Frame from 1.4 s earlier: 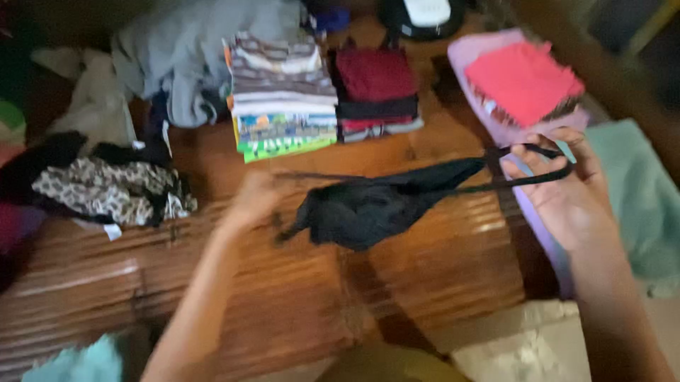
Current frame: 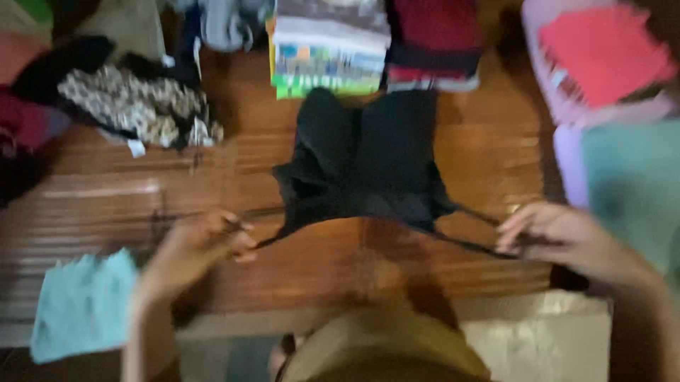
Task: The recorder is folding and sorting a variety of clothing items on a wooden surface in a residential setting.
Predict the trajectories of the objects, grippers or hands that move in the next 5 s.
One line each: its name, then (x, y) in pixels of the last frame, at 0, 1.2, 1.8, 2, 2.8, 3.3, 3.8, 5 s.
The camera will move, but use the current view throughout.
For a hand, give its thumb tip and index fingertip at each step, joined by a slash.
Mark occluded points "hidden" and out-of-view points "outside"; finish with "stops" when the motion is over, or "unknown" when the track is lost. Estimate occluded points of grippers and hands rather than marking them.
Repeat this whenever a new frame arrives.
black camisole top: (364, 164) (410, 200) (396, 203) (393, 190) (416, 208) (411, 214) (413, 208) (403, 196)
left hand: (239, 237)/(246, 233) (397, 212)/(393, 150) (376, 166)/(365, 156) (378, 177)/(371, 160) (395, 218)/(385, 189) (407, 215)/(400, 180) (398, 192)/(397, 151) (404, 175)/(391, 154)
right hand: (527, 250)/(512, 230) (410, 186)/(408, 162) (421, 212)/(432, 159) (423, 213)/(439, 145) (410, 224)/(434, 167) (415, 211)/(429, 189) (440, 201)/(445, 194) (411, 183)/(439, 136)

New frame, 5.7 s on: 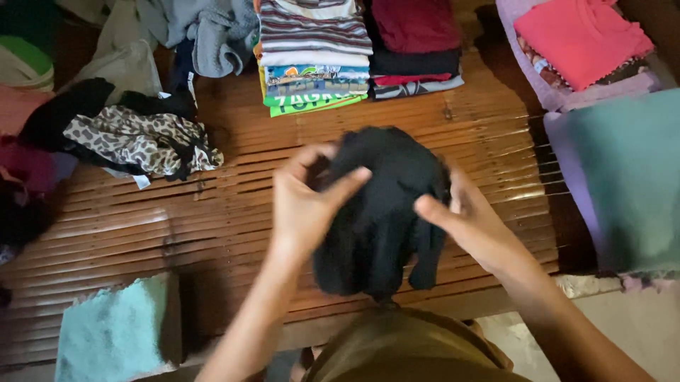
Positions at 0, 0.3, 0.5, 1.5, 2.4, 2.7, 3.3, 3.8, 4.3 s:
black camisole top: (378, 209) (403, 217) (391, 230) (403, 234) (428, 210) (377, 172) (391, 206) (387, 209) (359, 219)
left hand: (365, 176)/(350, 161) (379, 217)/(372, 175) (357, 203)/(367, 194) (367, 230)/(381, 216) (360, 261)/(380, 218) (293, 200)/(302, 183) (324, 265)/(328, 249) (355, 228)/(346, 212) (352, 216)/(356, 215)
right hand: (420, 200)/(420, 161) (426, 194)/(425, 168) (414, 219)/(426, 180) (442, 168)/(427, 169) (468, 153)/(469, 140) (486, 239)/(479, 226) (363, 250)/(358, 244) (366, 207)/(380, 191) (392, 206)/(390, 199)

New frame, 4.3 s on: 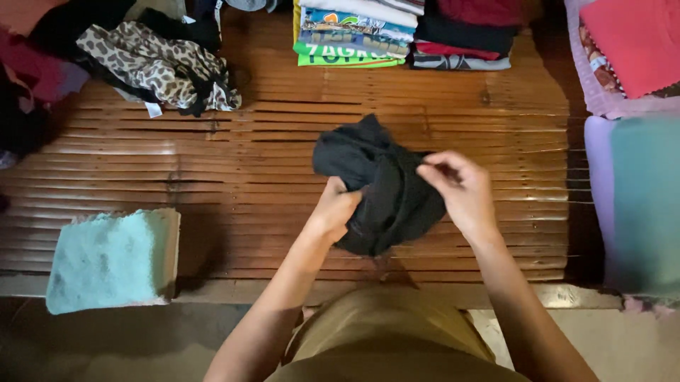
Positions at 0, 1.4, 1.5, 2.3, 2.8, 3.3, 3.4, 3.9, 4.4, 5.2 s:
black camisole top: (380, 186) (408, 184) (406, 183) (406, 178) (420, 174) (411, 193) (412, 184) (418, 195) (436, 211) (405, 192)
left hand: (374, 181)/(377, 182) (384, 188)/(385, 154) (387, 185)/(387, 151) (388, 164)/(382, 140) (413, 172)/(400, 143) (393, 163)/(392, 146) (406, 169)/(405, 151) (390, 169)/(389, 154) (430, 183)/(432, 161) (369, 151)/(359, 144)
right hand: (418, 177)/(418, 170) (410, 214)/(430, 146) (409, 210)/(432, 146) (423, 171)/(436, 163) (439, 166)/(449, 153) (438, 170)/(457, 160) (430, 173)/(454, 148) (438, 177)/(450, 162) (448, 159)/(457, 146) (468, 178)/(481, 176)

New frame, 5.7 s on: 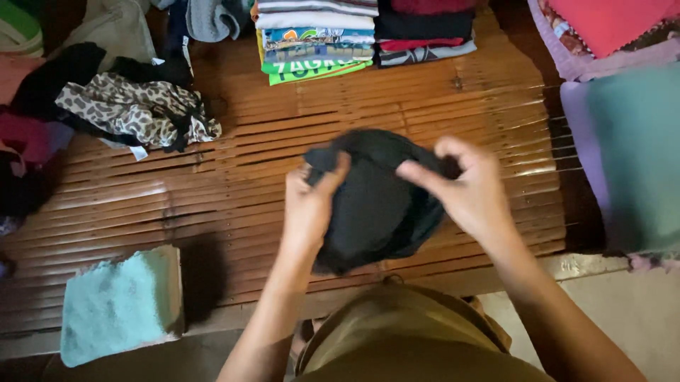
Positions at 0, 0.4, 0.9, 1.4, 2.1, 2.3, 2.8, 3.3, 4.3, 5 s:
black camisole top: (374, 199) (378, 207) (367, 197) (388, 197) (401, 183) (383, 159) (391, 188) (415, 179) (416, 180) (380, 178)
left hand: (350, 163)/(352, 168) (360, 175)/(356, 170) (320, 146)/(334, 133) (327, 167)/(323, 153) (364, 161)/(367, 140) (362, 165)/(354, 136) (367, 159)/(369, 146) (386, 183)/(384, 162) (346, 172)/(355, 186) (335, 162)/(348, 145)
right hand: (408, 175)/(433, 173) (396, 190)/(409, 160) (416, 189)/(427, 162) (457, 174)/(451, 156) (452, 148)/(457, 125) (425, 169)/(428, 154) (409, 166)/(413, 144) (440, 138)/(469, 116) (436, 142)/(435, 128) (432, 164)/(437, 149)

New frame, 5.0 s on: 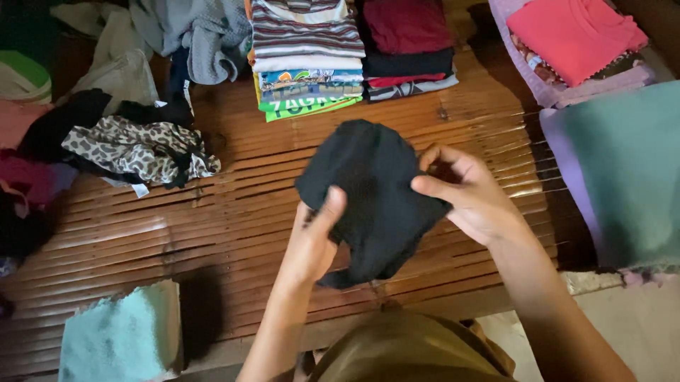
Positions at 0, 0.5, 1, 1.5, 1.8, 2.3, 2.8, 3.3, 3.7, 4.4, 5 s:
black camisole top: (370, 199) (368, 203) (377, 206) (361, 203) (369, 226) (369, 205) (348, 201) (315, 218) (337, 214) (370, 169) (364, 124)
left hand: (327, 185)/(339, 169) (307, 181)/(327, 178) (408, 234)/(375, 161) (325, 197)/(326, 170) (349, 206)/(349, 186) (304, 167)/(304, 120) (299, 169)/(316, 132) (298, 163)/(336, 130) (289, 228)/(306, 217) outside outside
right hand: (417, 185)/(421, 171) (405, 167)/(417, 165) (395, 173)/(408, 154) (403, 178)/(437, 181) (389, 192)/(409, 169) (411, 176)/(426, 152) (450, 150)/(439, 143) (351, 261)/(343, 193) (412, 128)/(401, 86) (457, 154)/(473, 132) (453, 94)/(451, 97)

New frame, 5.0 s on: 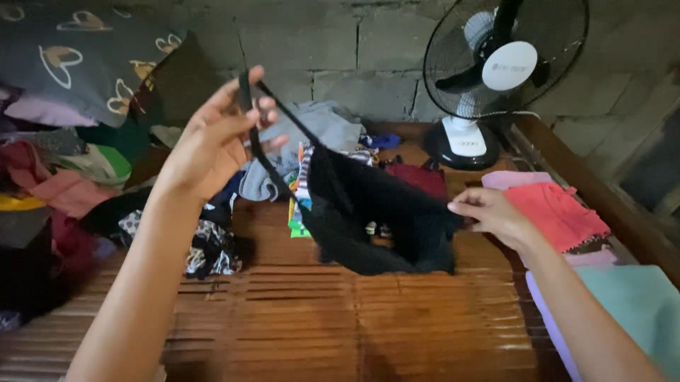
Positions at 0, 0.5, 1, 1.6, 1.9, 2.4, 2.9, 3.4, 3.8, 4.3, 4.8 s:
black camisole top: (380, 221) (294, 274) (340, 257) (356, 221) (373, 267) (369, 242) (361, 271) (358, 279) (368, 281) (343, 285) (341, 288)
left hand: (253, 117)/(259, 74) (353, 175)/(370, 147) (195, 185)/(215, 165) (206, 150)/(216, 128) (245, 129)/(258, 125) (253, 305)/(257, 299) (295, 306)/(277, 293) (307, 311)/(286, 285) (356, 349)/(347, 302) (275, 306)/(286, 300) (353, 302)/(340, 274)
right hand: (452, 210)/(451, 212) (332, 277)/(306, 309) (437, 226)/(416, 238) (526, 166)/(525, 138) (481, 159)/(485, 126) (513, 318)/(508, 322) (423, 297)/(445, 281) (413, 314)/(433, 284) (429, 313)/(447, 295) (359, 292)/(354, 276) (377, 282)/(343, 251)

